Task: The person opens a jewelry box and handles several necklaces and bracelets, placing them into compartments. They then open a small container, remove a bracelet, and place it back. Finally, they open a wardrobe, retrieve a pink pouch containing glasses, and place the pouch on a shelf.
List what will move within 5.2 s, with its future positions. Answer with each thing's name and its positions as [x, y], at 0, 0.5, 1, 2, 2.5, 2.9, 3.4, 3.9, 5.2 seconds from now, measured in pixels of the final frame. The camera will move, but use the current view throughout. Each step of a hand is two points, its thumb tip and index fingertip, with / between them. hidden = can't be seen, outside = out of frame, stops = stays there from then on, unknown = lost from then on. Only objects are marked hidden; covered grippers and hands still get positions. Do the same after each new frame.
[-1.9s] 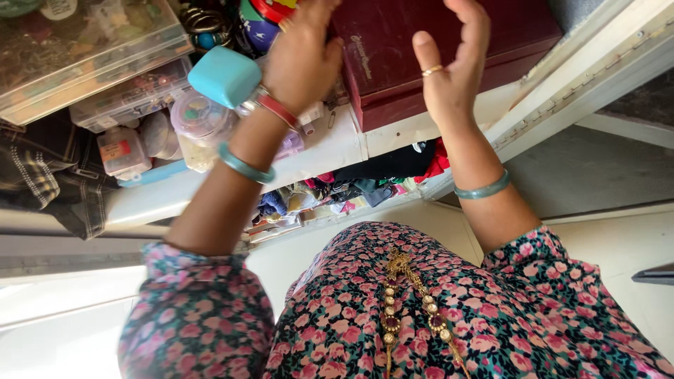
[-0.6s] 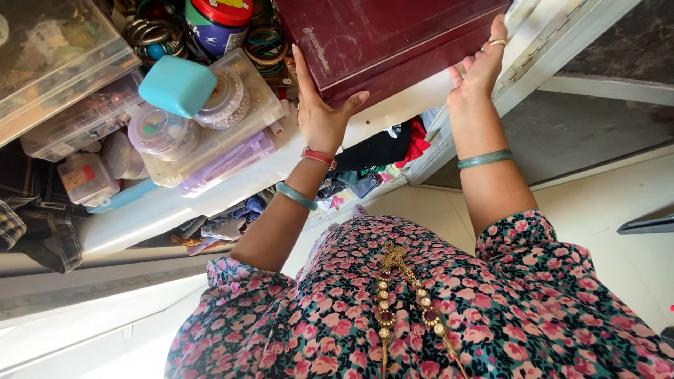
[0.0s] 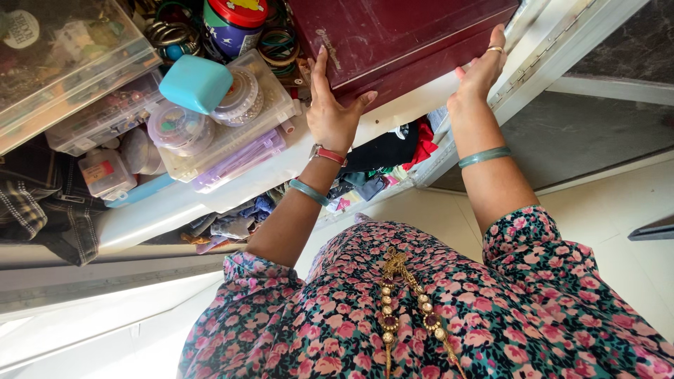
maroon jewelry box: [400, 37] [412, 54] [179, 150] stops
pink drawstring pouch: hidden hidden hidden hidden hidden hidden [151, 185] [182, 203] hidden
left hand: [376, 94]/[319, 50] [361, 76]/[302, 47] outside unknown
right hand: [497, 34]/[500, 42] [513, 30]/[499, 42] [496, 36]/[488, 41] outside unknown

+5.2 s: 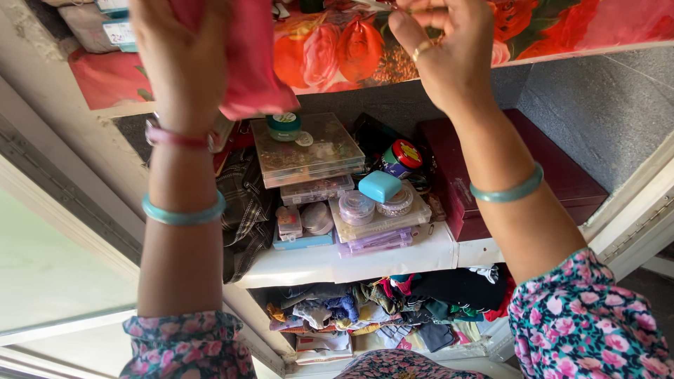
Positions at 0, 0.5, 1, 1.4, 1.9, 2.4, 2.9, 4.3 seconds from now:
pink drawstring pouch: [247, 58] [273, 41] [272, 62] [334, 186] [357, 211] [377, 230] [421, 218] [400, 227]
clear-framed glasses: hidden hidden hidden [451, 72] [431, 155] [429, 177] [480, 177] [426, 174]
left hand: [219, 4]/outside outside [272, 46]/outside [335, 202]/[322, 165] [353, 223]/[345, 192] [379, 222]/[375, 180] [418, 196]/[413, 192] [397, 204]/[401, 192]

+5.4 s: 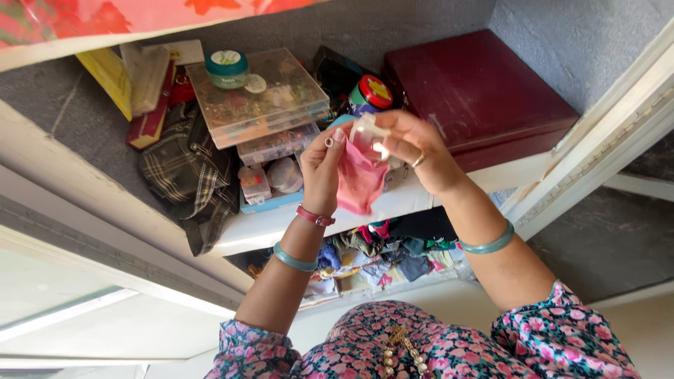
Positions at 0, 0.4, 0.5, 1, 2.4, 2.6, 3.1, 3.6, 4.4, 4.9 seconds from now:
pink drawstring pouch: [359, 177] [309, 203] [301, 209] [271, 213] [402, 204] [442, 208] [499, 196] [626, 245] outside outside
clear-framed glasses: [369, 137] [321, 161] [315, 166] [262, 172] hidden hidden hidden hidden hidden hidden
left hand: [339, 134]/[350, 125] [304, 144]/[319, 142] [297, 150]/[312, 151] [253, 161]/[270, 156] [406, 147]/[403, 154] [449, 149]/[445, 150] [521, 152]/[507, 131] [625, 244]/[617, 239] outside outside
right hand: [383, 142]/[371, 122] [332, 184]/[331, 161] [324, 183]/[324, 166] [280, 186]/[281, 177] [424, 172]/[417, 166] [448, 175]/[450, 163] [539, 170]/[534, 158] [638, 245]/[637, 230] outside outside

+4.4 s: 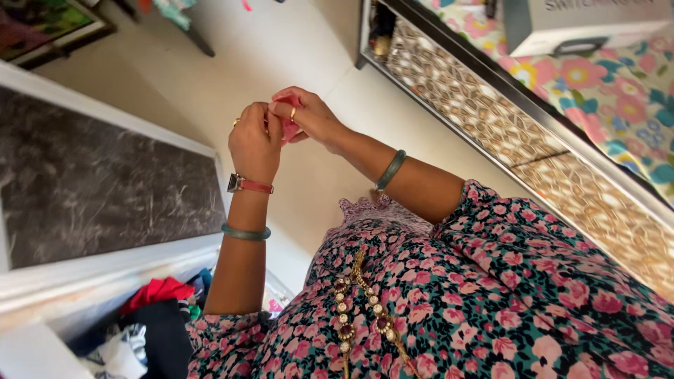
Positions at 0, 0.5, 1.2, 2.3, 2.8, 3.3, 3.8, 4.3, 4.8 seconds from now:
pink drawstring pouch: [288, 121] [397, 44] outside [327, 54] [258, 207] [244, 312] outside outside outside
black sunglasses: hidden outside outside [350, 1] [275, 177] [253, 316] [215, 371] outside outside
left hand: [272, 109]/[270, 114] [392, 30]/[389, 29] outside [310, 50]/[308, 52] [241, 211]/[235, 212] [231, 323]/[231, 323] [204, 369]/[202, 365] outside outside
right hand: [278, 108]/[275, 105] [396, 44]/[400, 37] outside [374, 23]/[358, 11] [294, 159]/[271, 158] [271, 291]/[250, 304] [230, 345]/[209, 359] outside outside

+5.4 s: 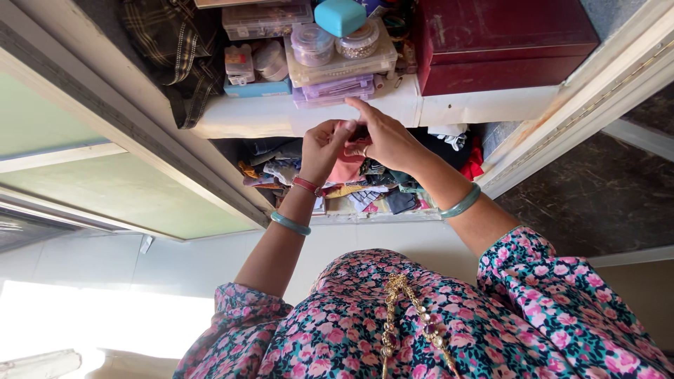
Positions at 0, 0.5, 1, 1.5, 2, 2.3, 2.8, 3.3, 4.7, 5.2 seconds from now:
pink drawstring pouch: [348, 163] [348, 183] [347, 174] [354, 176] [350, 169] [347, 167] [338, 179] [323, 171] [261, 145] outside
left hand: [349, 126]/[354, 124] [334, 142]/[337, 139] [345, 163]/[338, 156] [341, 162]/[344, 158] [344, 156]/[340, 153] [339, 153]/[333, 150] [330, 147]/[333, 147] [315, 131]/[324, 132] [229, 75]/[234, 72] [118, 34]/[26, 5]
right hand: [353, 148]/[351, 101] [347, 150]/[340, 122] [337, 151]/[335, 148] [349, 134]/[346, 131] [337, 143]/[330, 143] [338, 138]/[332, 138] [342, 155]/[337, 141] [337, 146]/[332, 144] outside/[268, 9] outside

